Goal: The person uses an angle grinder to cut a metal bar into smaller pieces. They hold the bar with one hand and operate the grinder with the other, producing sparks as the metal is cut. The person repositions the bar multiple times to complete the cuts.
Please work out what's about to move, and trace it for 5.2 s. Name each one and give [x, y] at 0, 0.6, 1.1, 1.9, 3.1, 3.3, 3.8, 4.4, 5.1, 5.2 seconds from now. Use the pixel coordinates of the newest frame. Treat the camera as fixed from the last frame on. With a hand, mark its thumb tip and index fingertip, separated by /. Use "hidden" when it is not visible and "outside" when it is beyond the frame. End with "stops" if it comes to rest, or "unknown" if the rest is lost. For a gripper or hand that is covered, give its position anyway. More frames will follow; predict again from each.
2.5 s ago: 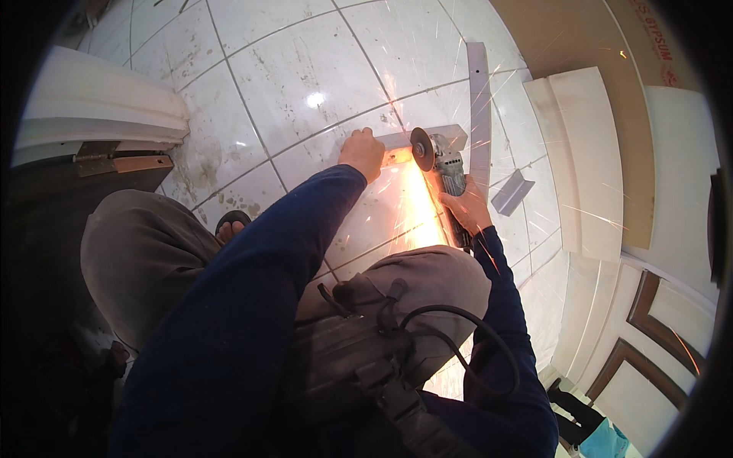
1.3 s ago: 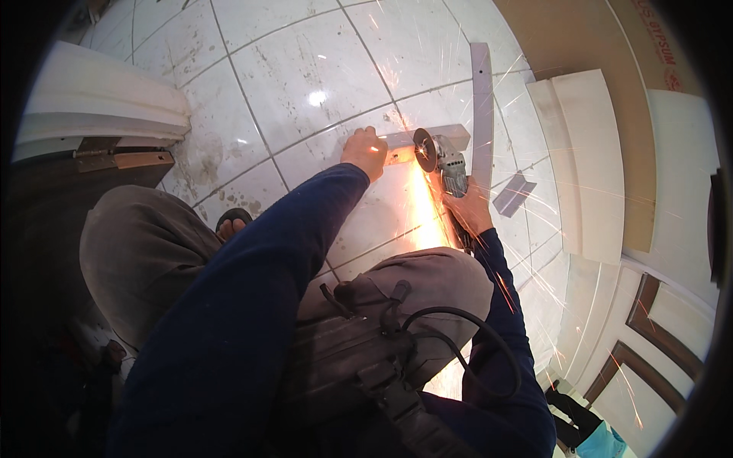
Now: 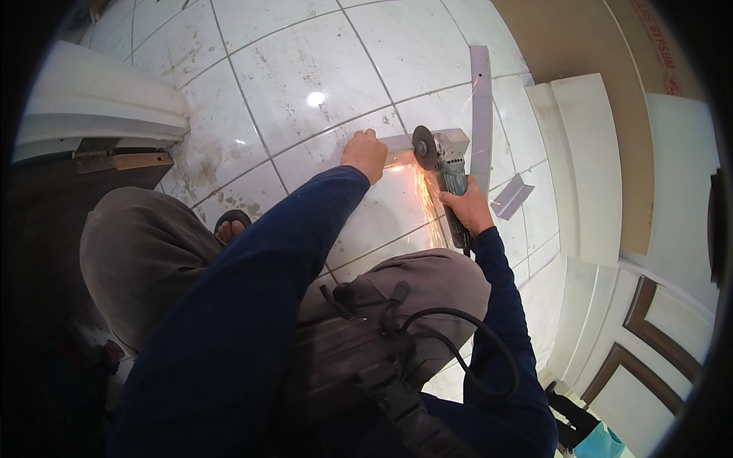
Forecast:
angle grinder: [450, 172] [450, 162] [451, 159] [451, 154] [449, 155] [450, 158] [451, 155] [450, 157] stops
right hand: [443, 195]/[459, 184] [444, 186]/[460, 175] [445, 181]/[461, 172] [443, 178]/[459, 167] [442, 178]/[453, 167] [443, 181]/[457, 170] [444, 177]/[461, 165] [444, 180]/[461, 171] stops

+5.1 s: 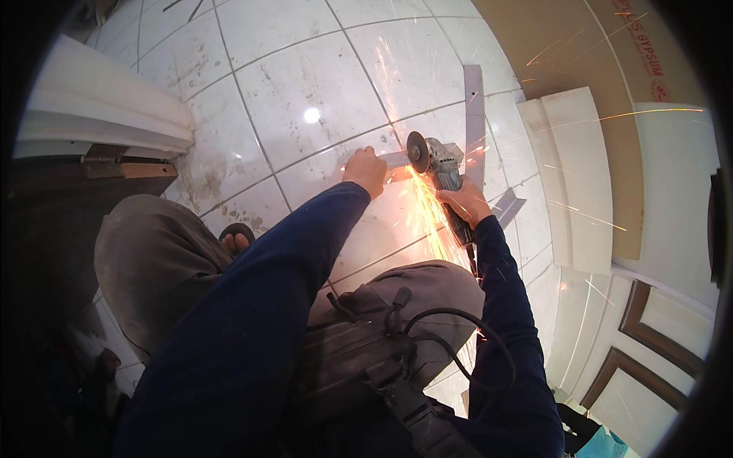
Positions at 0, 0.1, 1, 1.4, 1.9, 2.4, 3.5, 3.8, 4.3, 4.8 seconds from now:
angle grinder: [446, 174] [445, 177] [445, 193] stops
right hand: [439, 194]/[453, 188] [441, 198]/[455, 190] [439, 217]/[457, 203] stops

